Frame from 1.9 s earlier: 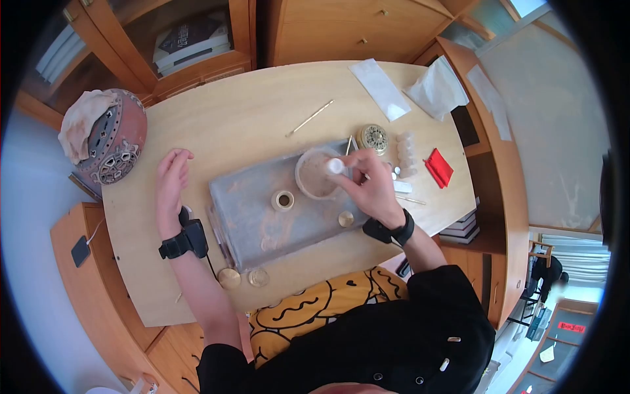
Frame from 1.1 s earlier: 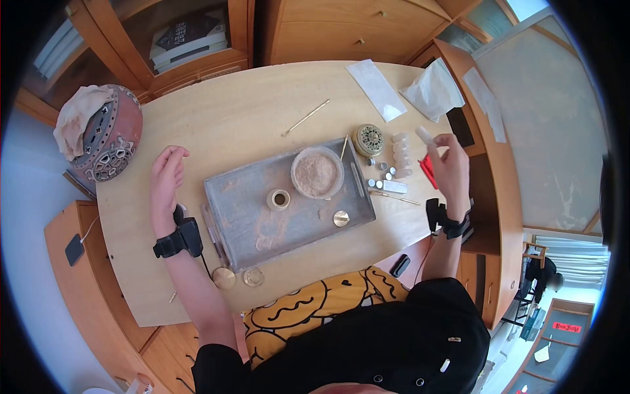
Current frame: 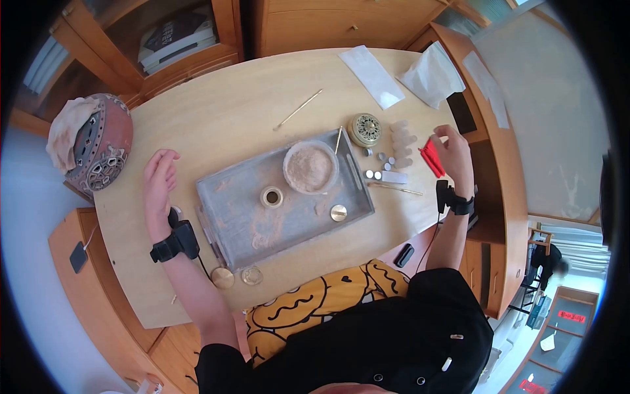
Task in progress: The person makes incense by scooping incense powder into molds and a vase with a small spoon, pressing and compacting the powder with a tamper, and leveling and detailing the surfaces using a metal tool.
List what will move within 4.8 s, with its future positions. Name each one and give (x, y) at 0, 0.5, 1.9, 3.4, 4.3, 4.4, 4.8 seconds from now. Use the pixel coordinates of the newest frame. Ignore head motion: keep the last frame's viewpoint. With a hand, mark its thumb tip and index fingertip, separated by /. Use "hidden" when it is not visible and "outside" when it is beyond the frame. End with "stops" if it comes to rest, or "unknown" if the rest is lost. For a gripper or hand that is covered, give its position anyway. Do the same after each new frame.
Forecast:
long brass spoon: (298, 109) (298, 109) (298, 109) (287, 113) (286, 105) (281, 103) (304, 90)
right hand: (433, 142)/(437, 136) (433, 155)/(436, 146) (450, 148)/(451, 145) (311, 100)/(304, 97) (301, 96)/(301, 91) (300, 95)/(300, 90) (325, 79)/(324, 75)

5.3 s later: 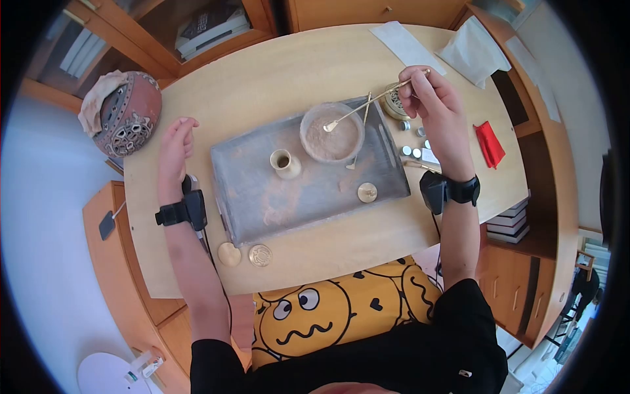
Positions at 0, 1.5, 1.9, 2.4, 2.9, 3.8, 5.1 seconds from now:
long brass spoon: (376, 98) (500, 118) (493, 116) (477, 122) (480, 134) (369, 91) (296, 95)
small frosted open vial: (452, 137) (452, 137) (452, 137) (452, 137) (452, 125) (330, 113) (288, 126)
right hand: (416, 73)/(397, 81) (528, 123)/(514, 116) (513, 115)/(504, 112) (497, 116)/(487, 117) (502, 142)/(493, 138) (417, 71)/(402, 78) (313, 83)/(322, 83)

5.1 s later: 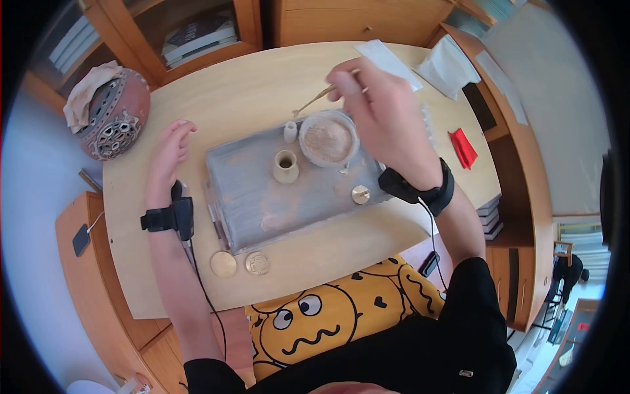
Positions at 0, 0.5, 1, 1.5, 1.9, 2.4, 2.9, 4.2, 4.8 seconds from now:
long brass spoon: (320, 96) (378, 134) (295, 143) (247, 139) (271, 147) (297, 155) (302, 174) (310, 166) (304, 179)
small brass vase: (285, 166) (285, 166) (285, 166) (247, 156) stops
right hand: (338, 86)/(342, 88) (422, 118)/(406, 120) (302, 131)/(303, 134) (252, 131)/(257, 127) (316, 125)/(316, 117) (322, 185)/(315, 173) (321, 195)/(313, 182) (323, 192)/(318, 177) (319, 199)/(314, 185)

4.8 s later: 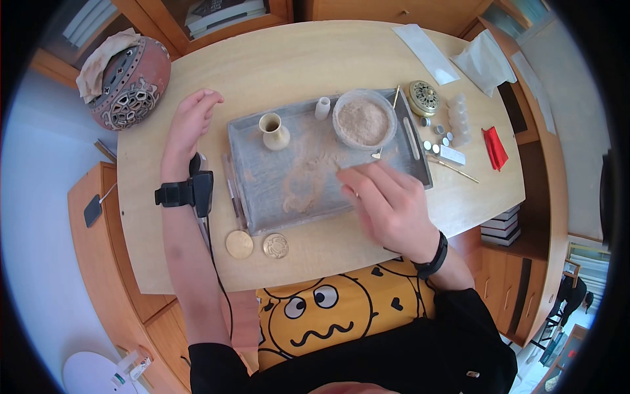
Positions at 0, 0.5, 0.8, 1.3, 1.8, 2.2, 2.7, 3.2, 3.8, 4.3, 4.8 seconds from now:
long brass spoon: (338, 166) (333, 153) (325, 137) (328, 147) (333, 157) (343, 151) (331, 180) (343, 175) (335, 179) (328, 163) (333, 141)
right hand: (351, 190)/(349, 174) (346, 177)/(344, 163) (344, 172)/(341, 158) (344, 174)/(339, 160) (348, 178)/(343, 165) (354, 185)/(352, 169) (349, 197)/(348, 180) (354, 197)/(351, 184) (350, 193)/(349, 180) (349, 178)/(341, 161) (351, 171)/(345, 158)

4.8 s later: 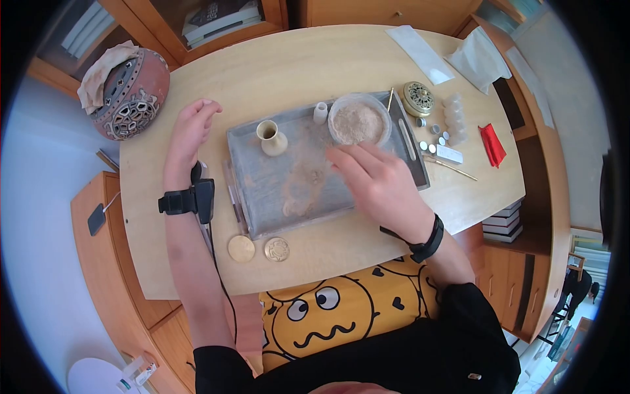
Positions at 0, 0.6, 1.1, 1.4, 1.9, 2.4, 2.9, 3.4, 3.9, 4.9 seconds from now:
long brass spoon: (328, 147) (332, 176) (503, 141) (499, 141) (482, 138) (483, 149) (455, 128) (369, 112) (323, 101) (310, 110)
small frosted open vial: (458, 139) (458, 139) (458, 139) (458, 139) (460, 141) (457, 143) (419, 135) (316, 127) (305, 118) (305, 126)
right hand: (347, 175)/(340, 163) (355, 202)/(353, 190) (530, 143)/(518, 140) (521, 142)/(512, 139) (503, 131)/(493, 136) (507, 151)/(498, 150) (490, 123)/(476, 124) (400, 101)/(385, 107) (335, 98)/(337, 95) (315, 109)/(321, 105)

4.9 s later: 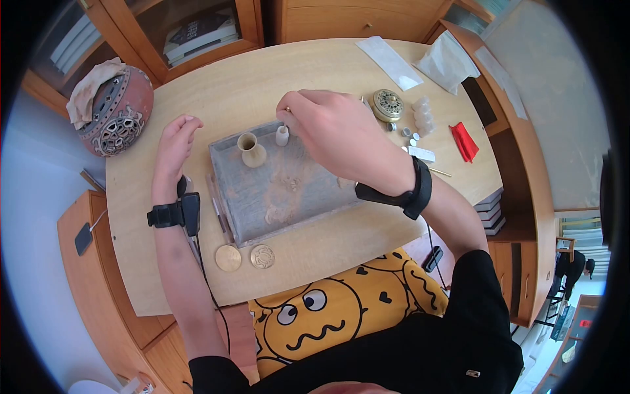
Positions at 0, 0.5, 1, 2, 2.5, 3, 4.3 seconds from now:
long brass spoon: (285, 119) (287, 113) (289, 107) (469, 124) (454, 125) (453, 138) (322, 122)
small frosted open vial: (426, 129) (426, 129) (426, 129) (426, 129) (432, 129) (428, 135) (290, 141)
right hand: (290, 118)/(295, 114) (285, 113)/(294, 111) (289, 98)/(298, 98) (493, 124)/(483, 123) (476, 119)/(468, 120) (477, 137)/(467, 139) (336, 110)/(335, 116)

